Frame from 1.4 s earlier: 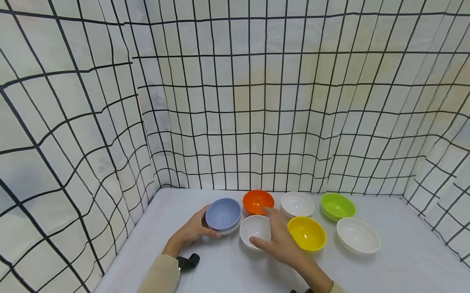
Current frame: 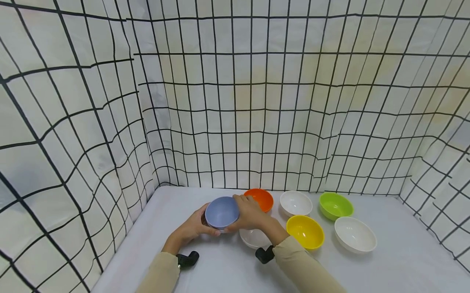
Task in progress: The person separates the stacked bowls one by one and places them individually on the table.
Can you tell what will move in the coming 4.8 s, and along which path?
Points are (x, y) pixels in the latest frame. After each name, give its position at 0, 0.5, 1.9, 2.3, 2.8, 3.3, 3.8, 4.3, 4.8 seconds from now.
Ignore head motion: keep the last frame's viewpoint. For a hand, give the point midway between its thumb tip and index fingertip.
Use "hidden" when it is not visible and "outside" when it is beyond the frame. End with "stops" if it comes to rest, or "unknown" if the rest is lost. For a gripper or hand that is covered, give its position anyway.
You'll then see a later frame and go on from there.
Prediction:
blue bowl: (222, 212) (221, 212) (224, 212) (222, 221) (218, 231) stops
white bowl: hidden hidden (219, 214) (215, 207) (215, 204) (217, 201) (220, 201) stops
left hand: (211, 216) (212, 216) (208, 213) (200, 207) (199, 204) stops
right hand: (220, 211) (215, 210) (218, 211) (217, 219) (213, 228) stops

